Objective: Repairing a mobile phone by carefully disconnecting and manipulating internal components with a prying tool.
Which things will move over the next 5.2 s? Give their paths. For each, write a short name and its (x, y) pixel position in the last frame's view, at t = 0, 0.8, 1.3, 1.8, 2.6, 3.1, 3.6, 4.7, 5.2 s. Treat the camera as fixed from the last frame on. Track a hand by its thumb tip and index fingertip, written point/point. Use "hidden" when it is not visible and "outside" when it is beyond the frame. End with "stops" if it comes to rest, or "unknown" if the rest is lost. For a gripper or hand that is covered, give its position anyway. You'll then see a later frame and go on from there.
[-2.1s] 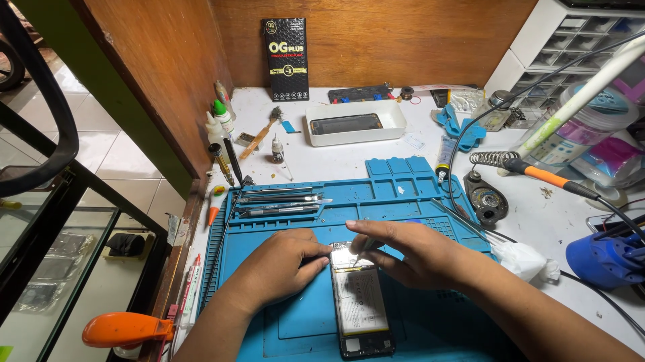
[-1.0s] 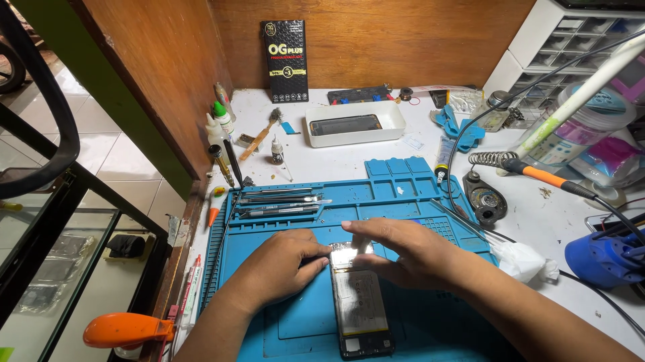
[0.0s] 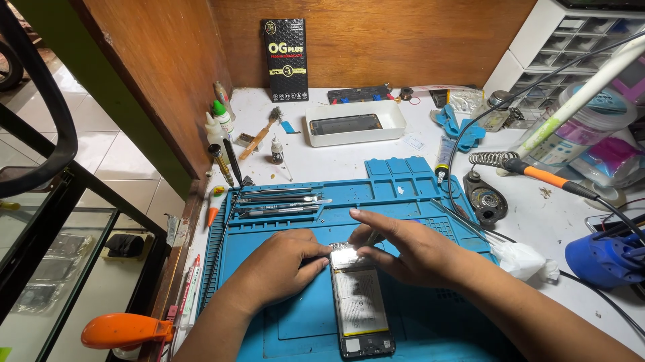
green precision screwdriver: (368, 241) (414, 185) (373, 231) (369, 240) (362, 247) stops
right hand: (366, 256)/(354, 213) (423, 163)/(418, 148) (371, 240)/(363, 209) (367, 246)/(359, 217) (361, 259)/(351, 236) (362, 259)/(347, 235) (368, 254)/(352, 229) (358, 263)/(350, 231) (360, 266)/(351, 228)

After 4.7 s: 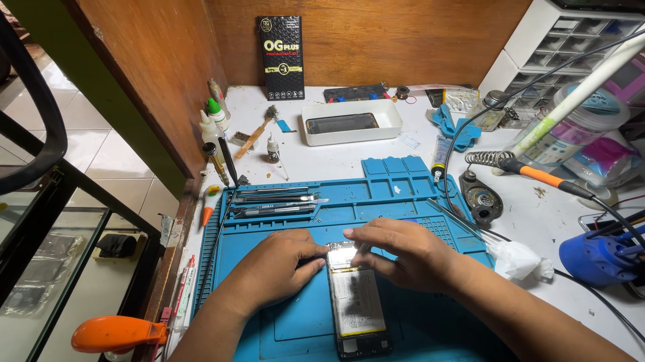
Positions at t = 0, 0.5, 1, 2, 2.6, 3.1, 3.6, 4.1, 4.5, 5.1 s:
right hand: (356, 264)/(348, 232) (358, 267)/(349, 228) (358, 266)/(349, 231) (362, 258)/(351, 226) (364, 255)/(351, 224) (368, 257)/(348, 232) (355, 264)/(350, 234) (373, 259)/(347, 239) (361, 264)/(348, 240) (357, 266)/(348, 239)

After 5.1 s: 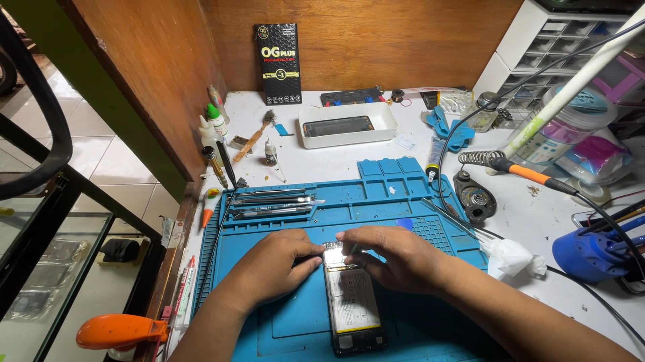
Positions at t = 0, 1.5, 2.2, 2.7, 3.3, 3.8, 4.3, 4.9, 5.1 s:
green precision screwdriver: (352, 248) (407, 216) hidden hidden hidden hidden hidden hidden hidden
left hand: (320, 262)/(327, 254) (325, 279)/(325, 260) (320, 272)/(325, 254) (321, 269)/(320, 260) stops
right hand: (351, 263)/(342, 237) (404, 208)/(399, 217) (360, 226)/(344, 213) (343, 221)/(324, 209) (340, 221)/(321, 208) (338, 222)/(323, 212) (338, 217)/(322, 206) (339, 218)/(323, 210) (337, 218)/(325, 212)

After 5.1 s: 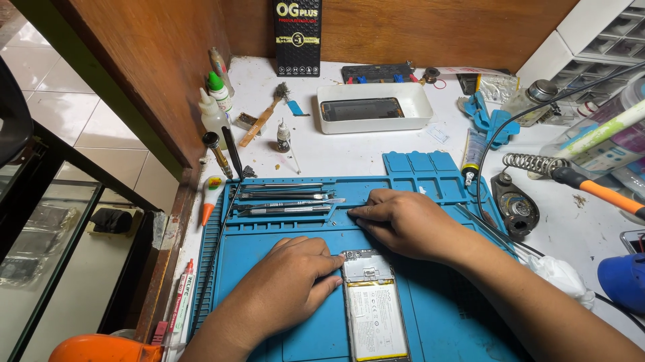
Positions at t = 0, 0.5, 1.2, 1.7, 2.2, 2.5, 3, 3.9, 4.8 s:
right hand: (361, 224)/(346, 215) (359, 220)/(349, 212) (356, 213)/(358, 212) (376, 205)/(367, 202) (360, 216)/(363, 216) (350, 215)/(352, 213) (358, 212)/(351, 215) (361, 216)/(355, 217) (371, 225)/(373, 218)

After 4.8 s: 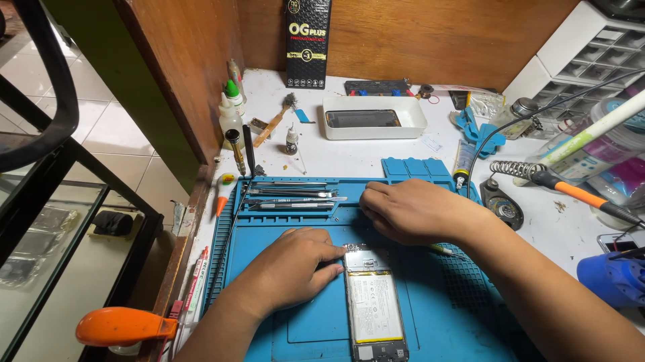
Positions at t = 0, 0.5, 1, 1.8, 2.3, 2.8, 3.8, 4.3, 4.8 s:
right hand: (373, 219)/(375, 214) (386, 227)/(377, 222) (369, 230)/(371, 228) (382, 227)/(368, 223) (367, 228)/(367, 224) (383, 242)/(381, 242) (379, 245)/(372, 244) stops

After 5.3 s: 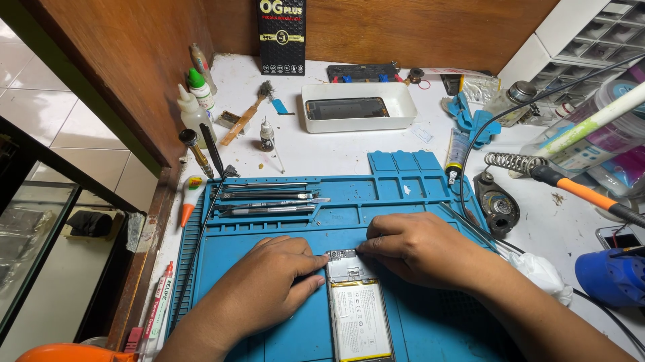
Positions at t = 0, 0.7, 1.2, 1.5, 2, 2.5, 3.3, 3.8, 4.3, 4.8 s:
green precision screwdriver: hidden hidden (411, 241) (419, 215) (401, 220) (393, 226) (375, 229) stops
right hand: (371, 257)/(358, 251) (369, 263)/(362, 253) (427, 252)/(411, 239) (418, 234)/(403, 208) (405, 229)/(397, 213) (397, 232)/(390, 219) (379, 243)/(371, 215) (373, 241)/(366, 211) (371, 241)/(370, 206) (370, 242)/(366, 206)

